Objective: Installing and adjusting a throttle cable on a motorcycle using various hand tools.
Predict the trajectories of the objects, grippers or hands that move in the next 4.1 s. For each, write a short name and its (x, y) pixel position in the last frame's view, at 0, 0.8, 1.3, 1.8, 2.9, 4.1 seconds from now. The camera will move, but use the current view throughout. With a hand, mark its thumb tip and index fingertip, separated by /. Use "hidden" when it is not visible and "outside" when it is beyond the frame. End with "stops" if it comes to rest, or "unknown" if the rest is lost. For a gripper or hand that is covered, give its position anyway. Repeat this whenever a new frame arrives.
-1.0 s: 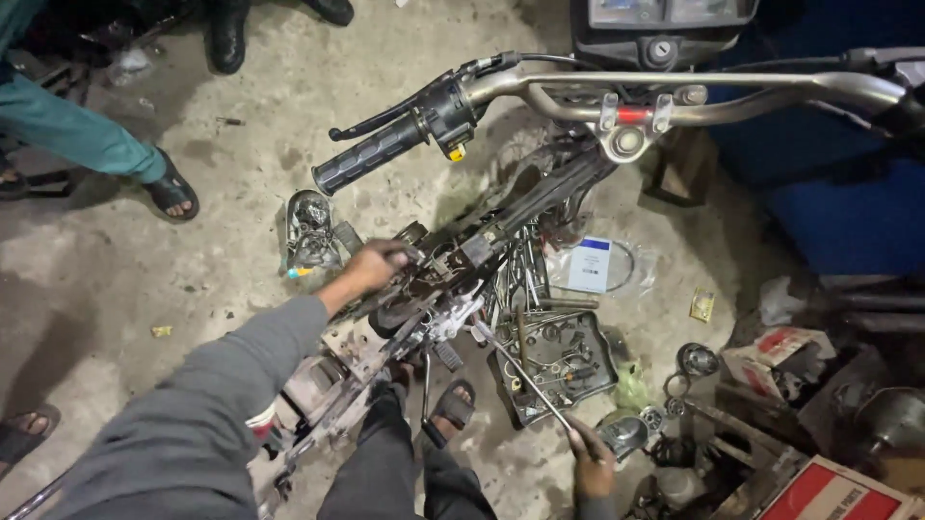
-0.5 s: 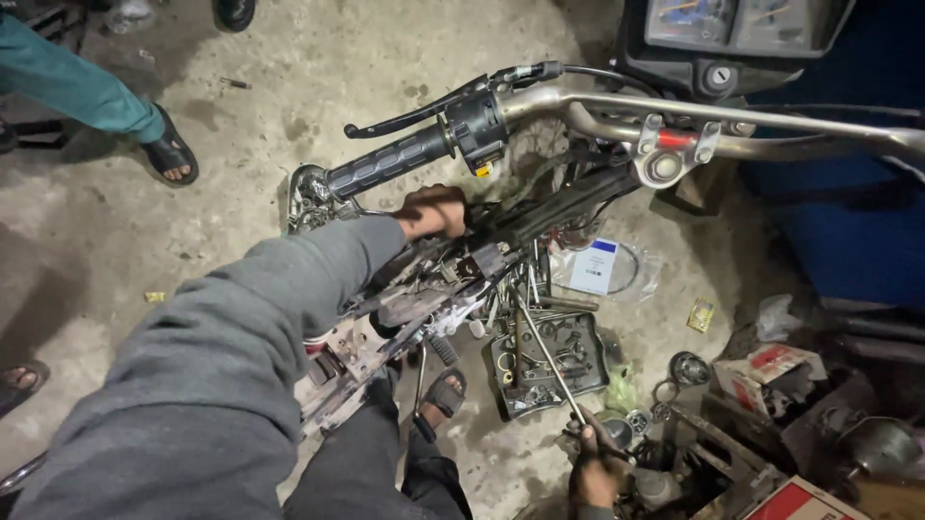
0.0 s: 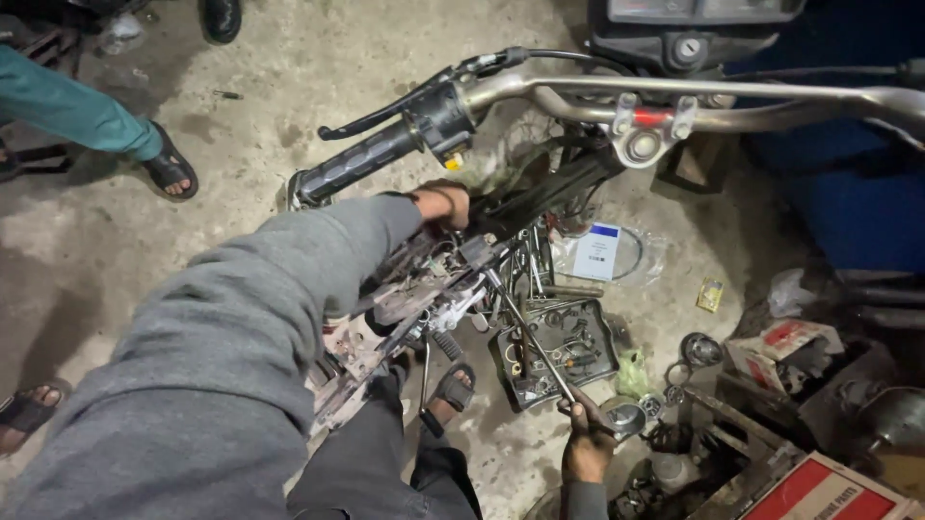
long T-handle socket wrench: (535, 342) (523, 321) stops
left hand: (464, 226)/(457, 221) (456, 203)/(445, 210) (439, 214)/(437, 216) (399, 227)/(409, 221) (441, 220)/(434, 226) (393, 255)/(390, 260)
right hand: (579, 403)/(573, 388) (558, 380)/(553, 367) (574, 364)/(565, 365) (580, 349)/(565, 352) (576, 349)/(576, 369) (581, 343)/(574, 359)

